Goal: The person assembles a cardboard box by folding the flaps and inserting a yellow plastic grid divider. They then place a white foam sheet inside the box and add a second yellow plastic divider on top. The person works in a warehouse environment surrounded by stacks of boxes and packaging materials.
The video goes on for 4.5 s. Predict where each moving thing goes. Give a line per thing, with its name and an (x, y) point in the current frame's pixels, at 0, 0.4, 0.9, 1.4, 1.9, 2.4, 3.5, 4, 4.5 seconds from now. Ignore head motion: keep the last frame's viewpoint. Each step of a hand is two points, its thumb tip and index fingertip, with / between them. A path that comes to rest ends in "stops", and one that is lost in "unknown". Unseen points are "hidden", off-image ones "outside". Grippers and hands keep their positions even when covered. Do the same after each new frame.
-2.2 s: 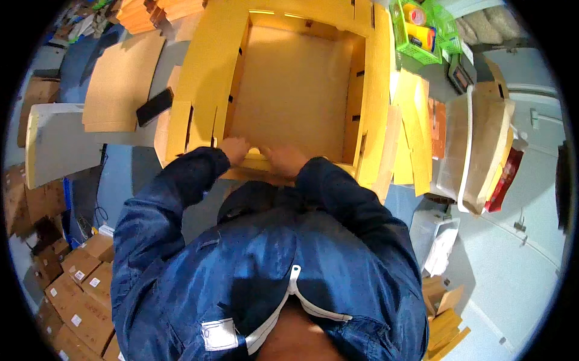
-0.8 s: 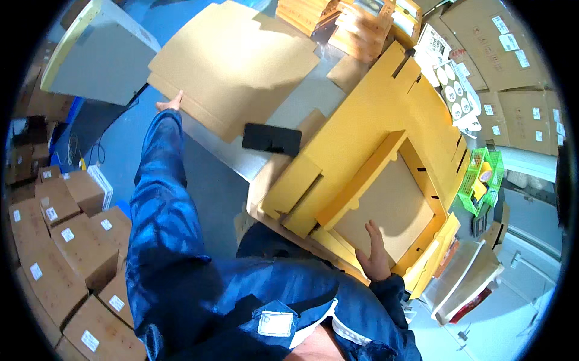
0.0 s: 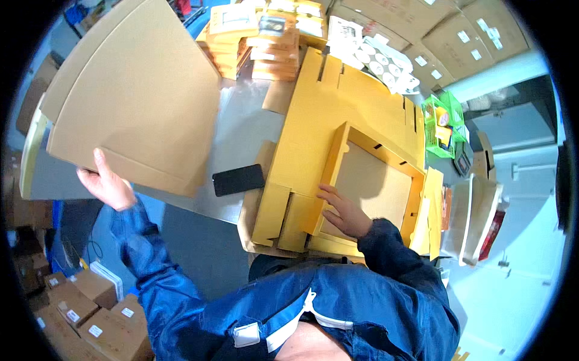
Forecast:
white-faced cardboard sheet: hidden (299, 139) (309, 150) (318, 155) (364, 134) (409, 173) (471, 232) (482, 204) (489, 206)
stack of brown cardboard sheets: (136, 104) (278, 146) (287, 153) (284, 143) (133, 147) (216, 131) (242, 133) stops
left hand: (99, 151)/(91, 150) (306, 183)/(317, 172) (318, 209)/(314, 178) (314, 227)/(293, 164) (104, 200)/(98, 194) (169, 137)/(151, 136) (445, 185)/(434, 149) (448, 139)/(419, 103) (492, 174)/(481, 143)
right hand: (325, 213)/(319, 193) (329, 196)/(319, 175) (353, 187)/(347, 181) (360, 214)/(353, 209) (466, 142)/(455, 136) (496, 223)/(489, 209) (525, 237)/(542, 217) (512, 239)/(509, 228) (522, 235)/(533, 237)

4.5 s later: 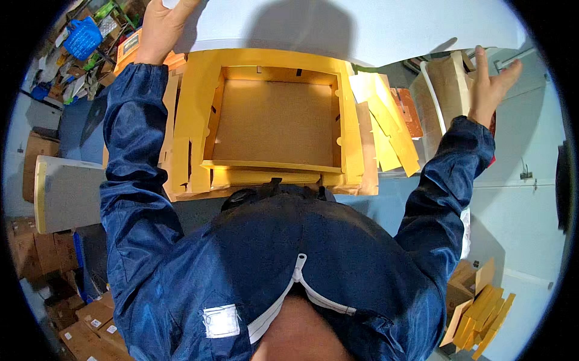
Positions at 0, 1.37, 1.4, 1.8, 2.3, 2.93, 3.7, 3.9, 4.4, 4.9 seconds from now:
white-faced cardboard sheet: (344, 25) (254, 60) (250, 62) (312, 52) (300, 70) (284, 115) (284, 140) (285, 141) (288, 144) (278, 142)
left hand: outside (132, 62)/(146, 33) (129, 67)/(145, 37) (143, 49)/(120, 48) (207, 78)/(199, 72) (222, 64)/(216, 58) (247, 77)/(243, 74) (246, 77)/(242, 78) (261, 112)/(261, 95) (241, 112)/(237, 90)
right hand: (475, 46)/(509, 54) (412, 54)/(399, 51) (406, 53)/(391, 49) (391, 43)/(387, 36) (373, 76)/(373, 70) (341, 94)/(342, 93) (332, 92)/(334, 89) (335, 92)/(342, 95) (318, 119)/(323, 103) (324, 123)/(329, 108)

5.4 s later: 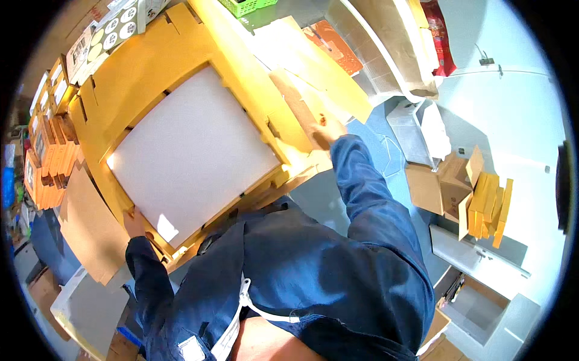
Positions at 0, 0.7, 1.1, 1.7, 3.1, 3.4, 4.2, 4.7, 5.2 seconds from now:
stack of brown cardboard sheets: (92, 226) (92, 226) (94, 233) (72, 252) (92, 227) stops
black smartphone: hidden hidden hidden (112, 273) (108, 233) (104, 234) (106, 245) stops
yellow divider strip with two slots: hidden hidden hidden hidden hidden hidden (316, 67) (305, 58) (315, 48)
left hand: (137, 206)/(133, 206) (138, 205)/(134, 207) (124, 239)/(126, 238) (96, 252)/(94, 249) (116, 240)/(105, 244) (110, 236)/(101, 243) (144, 197)/(136, 186) (174, 186)/(167, 175) (187, 168)/(178, 157)
right hand: (314, 124)/(322, 114) (316, 101)/(315, 90) (247, 96)/(241, 88) (95, 244)/(82, 245) (130, 236)/(123, 229) (283, 139)/(281, 131) (340, 77)/(344, 71) (311, 71)/(320, 68) (335, 52)/(337, 51)

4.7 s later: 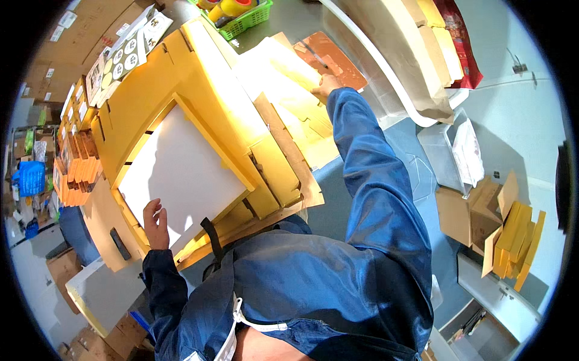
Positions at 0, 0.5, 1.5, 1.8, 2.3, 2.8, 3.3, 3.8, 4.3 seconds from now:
yellow divider strip with two slots: (303, 77) (306, 66) (155, 203) (143, 207) (153, 220) (176, 189) (190, 171) (220, 160) (188, 183)
left hand: (162, 210)/(157, 200) (168, 199)/(163, 188) (130, 200)/(135, 187) (154, 223)/(157, 213) (154, 225)/(154, 214) (178, 210)/(179, 199) (196, 190)/(197, 179) (194, 160)/(199, 147) (180, 189)/(185, 177)
right hand: (310, 91)/(321, 86) (328, 68)/(333, 67) (189, 214)/(186, 204) (162, 215)/(157, 209) (149, 213)/(154, 212) (204, 182)/(204, 177) (372, 105)/(382, 99) (224, 150)/(219, 122) (190, 199)/(190, 170)

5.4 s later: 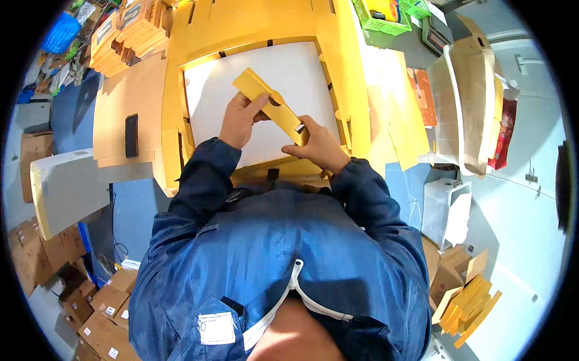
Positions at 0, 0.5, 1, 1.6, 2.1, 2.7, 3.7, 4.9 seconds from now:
yellow divider strip with two slots: (282, 116) (262, 115) (258, 106) (232, 110) (222, 109) (260, 114) (260, 99) (259, 90)
left hand: (261, 94)/(266, 90) (199, 77)/(206, 70) (262, 114)/(269, 104) (235, 111)/(242, 100) (260, 131)/(268, 123) (190, 127)/(185, 93) (205, 131)/(195, 123) (202, 118)/(189, 102)
right hand: (287, 153)/(298, 123) (289, 168)/(295, 143) (288, 160)/(291, 141) (298, 136)/(300, 124) (287, 137)/(290, 129) (337, 132)/(337, 128) (215, 121)/(215, 119) (217, 107)/(212, 88)

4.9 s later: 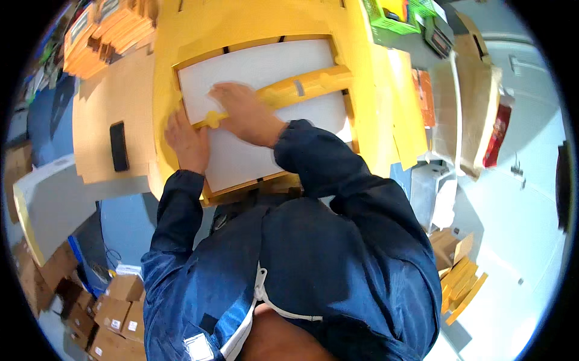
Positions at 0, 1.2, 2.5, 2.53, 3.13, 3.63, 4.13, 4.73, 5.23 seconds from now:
yellow cardboard box tray: (267, 113) (268, 106) (255, 101) (254, 100) (297, 115) stops
yellow divider strip with two slots: (276, 96) (274, 106) (258, 89) (258, 88) (314, 115) stops
yellow divider strip with center notch: hidden (405, 109) (402, 107) (403, 107) (356, 95) (311, 142) (308, 159) (298, 152) (279, 134)
left hand: (206, 126)/(190, 108) (322, 95)/(325, 92) (190, 167)/(199, 151) (192, 169)/(201, 153) (332, 183)/(326, 165) (308, 151)/(303, 137) (294, 162)/(296, 148) (262, 142)/(269, 125) (223, 125)/(229, 105)
right hand: (229, 116)/(223, 95) (343, 111)/(346, 110) (396, 143)/(412, 133) (398, 143)/(414, 133) (381, 148)/(398, 124) (317, 170)/(329, 129) (309, 179)/(314, 156) (316, 177)/(308, 147) (326, 170)/(324, 148)

